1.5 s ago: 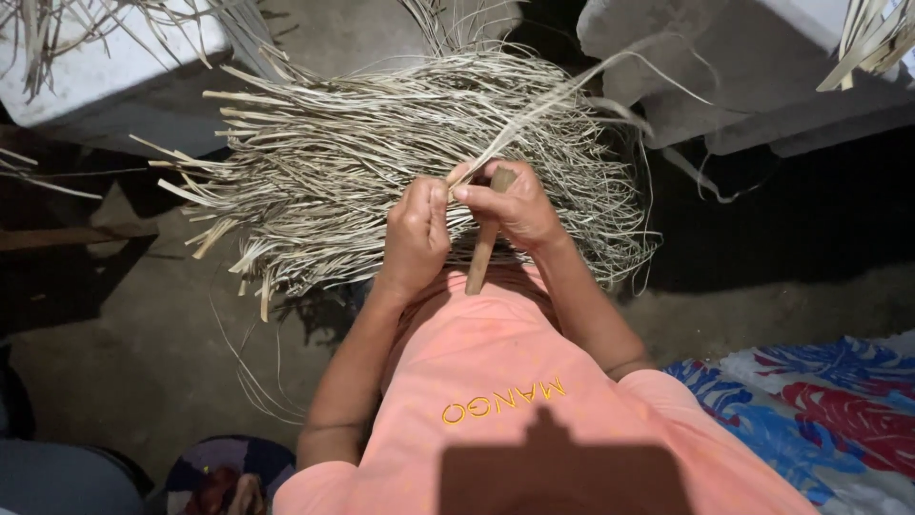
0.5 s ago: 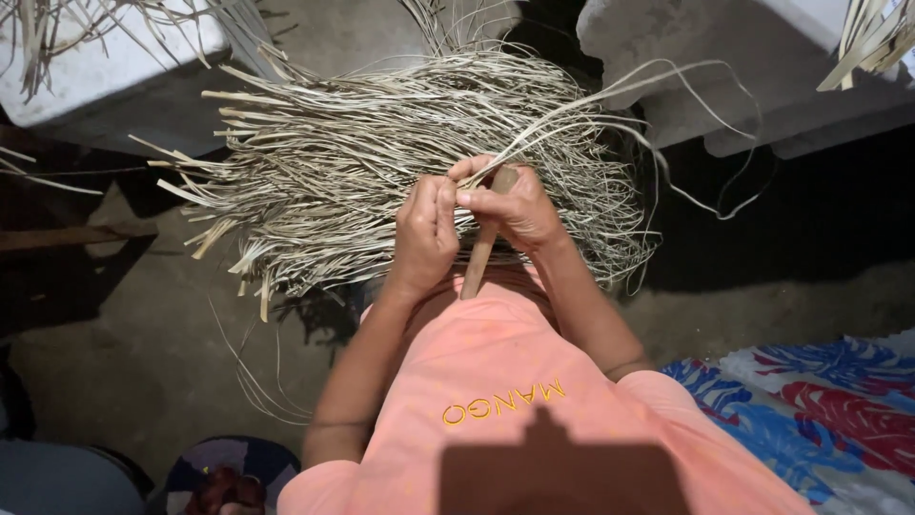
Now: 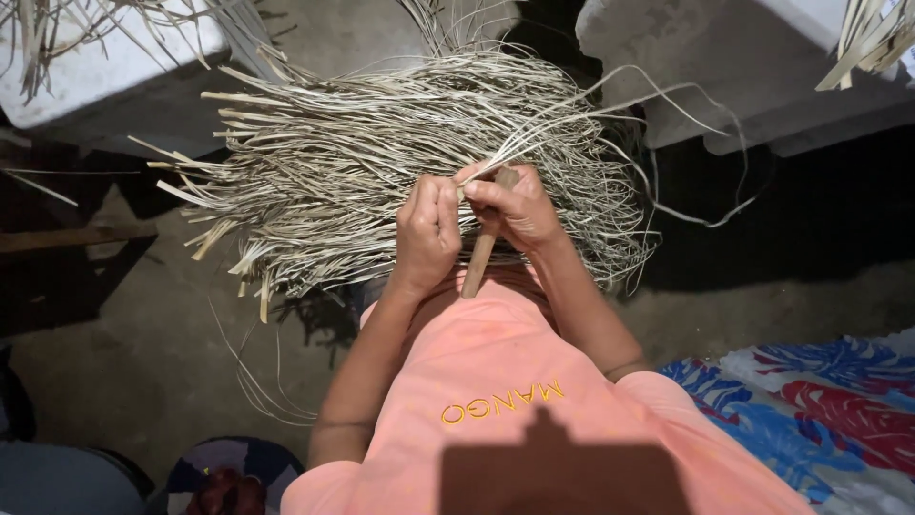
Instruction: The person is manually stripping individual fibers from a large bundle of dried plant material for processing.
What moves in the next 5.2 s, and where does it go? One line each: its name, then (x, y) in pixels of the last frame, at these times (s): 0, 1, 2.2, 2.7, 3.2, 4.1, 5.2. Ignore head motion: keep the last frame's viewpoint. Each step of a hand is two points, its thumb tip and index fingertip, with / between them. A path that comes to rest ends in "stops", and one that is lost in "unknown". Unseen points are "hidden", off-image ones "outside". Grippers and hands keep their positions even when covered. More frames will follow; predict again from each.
flat wooden scraping stick: (488, 233) (491, 221) (495, 218) (457, 177) (454, 206) (449, 259) (453, 208)
small bunch of dried fiber strips: (532, 133) (513, 99) (422, 121) (421, 147) (266, 228) (304, 104) (400, 105)
left hand: (448, 187)/(456, 198) (468, 191)/(469, 206) (414, 188)/(423, 194) (382, 254)/(392, 256) (167, 338)/(170, 336) (316, 154)/(318, 164) (398, 168)/(412, 176)
right hand: (470, 187)/(461, 174) (466, 168)/(479, 183) (438, 151)/(436, 158) (436, 76)/(426, 85) unknown

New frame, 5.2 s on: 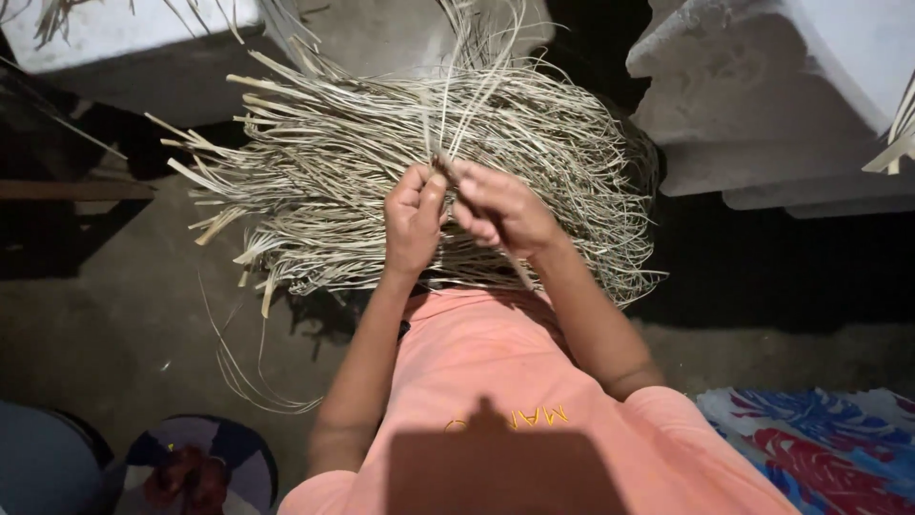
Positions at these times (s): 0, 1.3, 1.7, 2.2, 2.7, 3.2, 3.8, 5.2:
flat wooden scraping stick: (488, 225) (545, 164) (542, 182) (490, 237) (490, 241) (496, 242) (494, 229) (472, 254)
small bunch of dried fiber strips: (450, 112) (469, 163) (461, 151) (480, 130) (486, 140) (493, 141) (484, 143) (461, 148)
left hand: (438, 176)/(449, 186) (432, 244)/(441, 258) (431, 232)/(438, 238) (447, 211)/(454, 229) (456, 219)/(468, 228) (466, 223)/(467, 231) (456, 239)/(460, 254) (431, 232)/(437, 250)
right hand: (468, 178)/(442, 157) (536, 138)/(529, 123) (531, 172)/(523, 148) (471, 220)/(469, 177) (472, 225)/(463, 200) (477, 224)/(472, 202) (477, 215)/(475, 200) (454, 237)/(439, 203)

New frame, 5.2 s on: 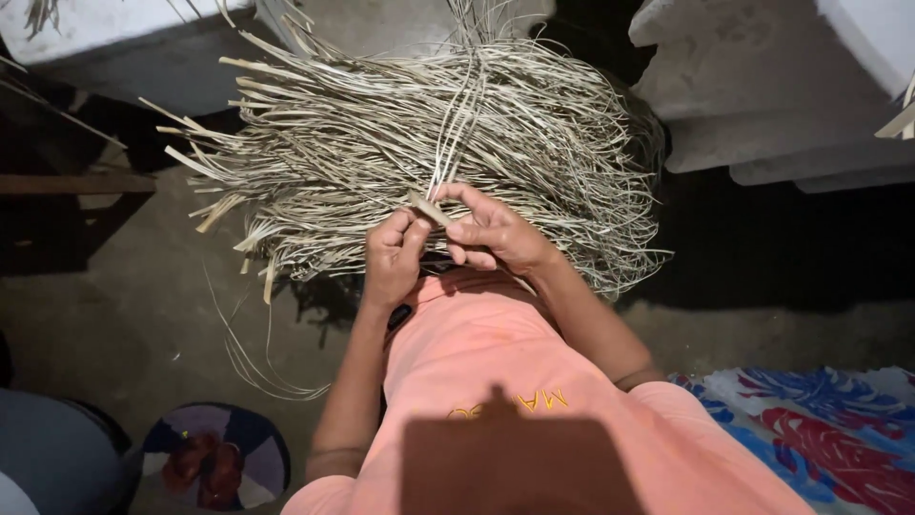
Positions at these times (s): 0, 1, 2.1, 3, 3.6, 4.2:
flat wooden scraping stick: (469, 240) (558, 176) (476, 230) (463, 236) (462, 228) (472, 213)
small bunch of dried fiber strips: (455, 132) (438, 145) (460, 136) (460, 139) (459, 142) (453, 150)
left hand: (426, 219)/(433, 237) (410, 237)/(421, 253) (437, 223)/(440, 243) (436, 230)/(441, 246) (428, 241)/(434, 262) (425, 253)/(429, 277)
right hand: (450, 224)/(434, 189) (545, 137)/(545, 122) (466, 198)/(455, 189) (449, 219)/(445, 211) (445, 218)/(440, 207) (454, 201)/(450, 193)

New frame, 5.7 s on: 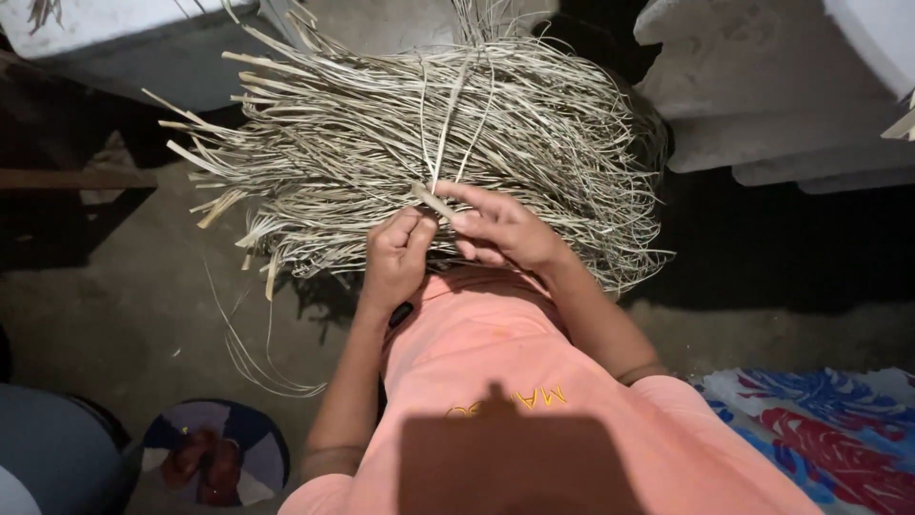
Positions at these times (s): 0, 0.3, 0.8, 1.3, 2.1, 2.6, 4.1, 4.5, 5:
flat wooden scraping stick: (469, 232) (466, 240) (480, 222) (525, 154) (430, 220) (490, 131) (459, 148) (505, 100) (421, 221)
small bunch of dried fiber strips: (448, 126) (467, 149) (468, 156) (436, 143) (441, 136) (431, 191) (398, 191) (326, 230) (380, 137)
left hand: (428, 221)/(428, 245) (432, 226)/(438, 246) (429, 243)/(435, 264) (409, 217)/(422, 228) (421, 231)/(411, 246) (390, 285)/(393, 295) (382, 275)/(381, 296) (276, 322)/(288, 327) (384, 208)/(389, 226)
right hand: (461, 220)/(436, 185) (454, 229)/(435, 201) (464, 208)/(454, 190) (516, 120)/(503, 142) (395, 201)/(420, 207) (472, 51)/(475, 80) (428, 71)/(439, 116) (498, 20)/(502, 50) (383, 171)/(400, 194)

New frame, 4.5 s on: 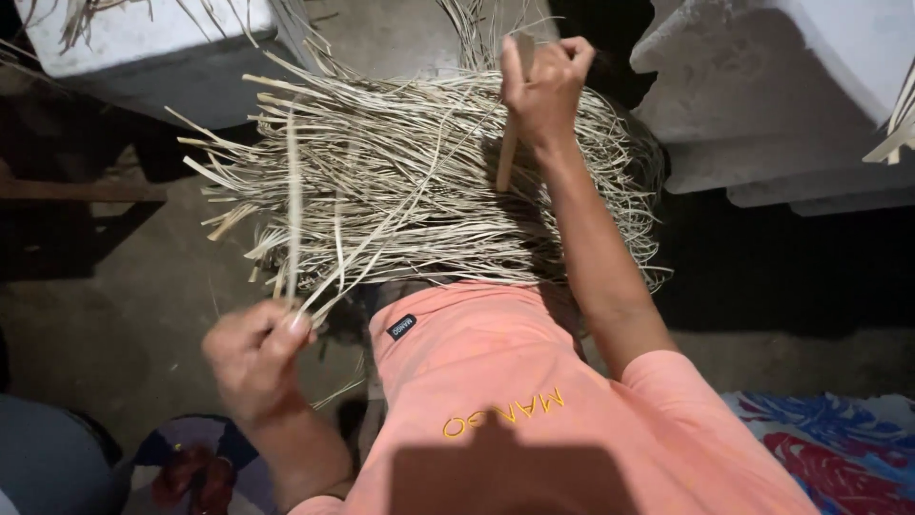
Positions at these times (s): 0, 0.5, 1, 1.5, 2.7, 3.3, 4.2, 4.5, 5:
flat wooden scraping stick: (513, 117) (432, 229) (426, 204) (464, 149) (433, 230) (451, 167) (443, 228) (416, 216) (477, 153)
small bunch of dried fiber strips: (340, 236) (396, 149) (398, 126) (415, 170) (382, 149) (396, 164) (407, 148) (387, 153) (419, 176)
left hand: (289, 324)/(300, 329) (398, 217)/(401, 234) (396, 205)/(397, 216) (411, 248)/(415, 258) (386, 217)/(401, 229) (389, 241)/(396, 244) (404, 231)/(410, 249) (398, 233)/(396, 248) (430, 250)/(423, 274)
right hand: (508, 42)/(511, 71) (398, 181)/(413, 204) (391, 167)/(416, 190) (429, 85)/(442, 113) (413, 165)/(394, 180) (425, 100)/(437, 134) (409, 184)/(406, 207) (386, 198)/(415, 213) (454, 99)/(473, 130)

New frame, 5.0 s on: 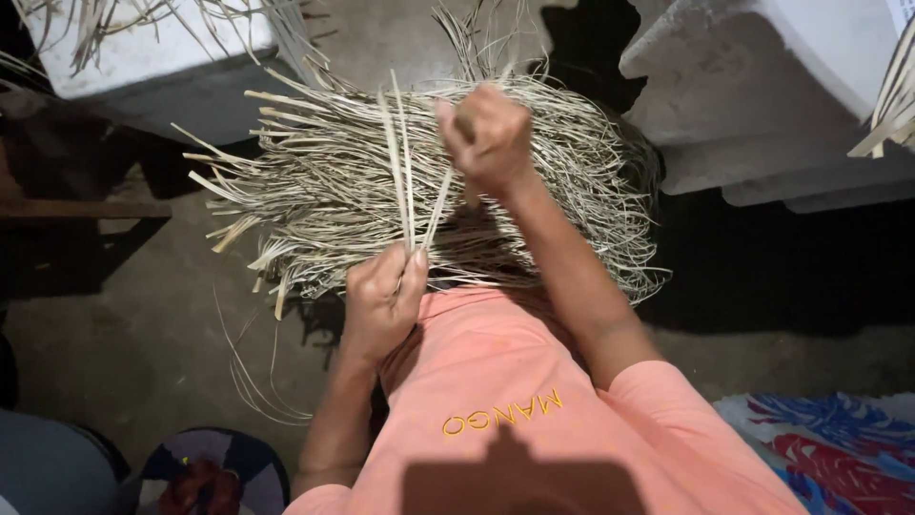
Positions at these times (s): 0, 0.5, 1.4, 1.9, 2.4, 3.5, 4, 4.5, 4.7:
flat wooden scraping stick: (469, 160) (583, 77) (517, 125) (470, 216) (444, 235) (497, 202) (464, 232) (571, 95) (577, 102)
small bunch of dried fiber strips: (412, 183) (394, 165) (431, 210) (412, 164) (474, 175) (433, 159) (436, 173) (424, 210) (409, 194)
left hand: (422, 255)/(416, 278) (390, 239)/(407, 249) (418, 291)/(438, 320) (396, 232)/(415, 255) (431, 240)/(440, 274) (424, 223)/(438, 243) (428, 233)/(442, 250) (409, 295)/(418, 317) (399, 272)/(406, 288)
right hand: (445, 108)/(464, 138) (541, 52)/(549, 64) (512, 67)/(525, 79) (495, 171)/(467, 193) (449, 214)/(424, 231) (489, 196)/(454, 186) (444, 202)/(437, 214) (584, 36)/(572, 81) (574, 47)/(573, 52)

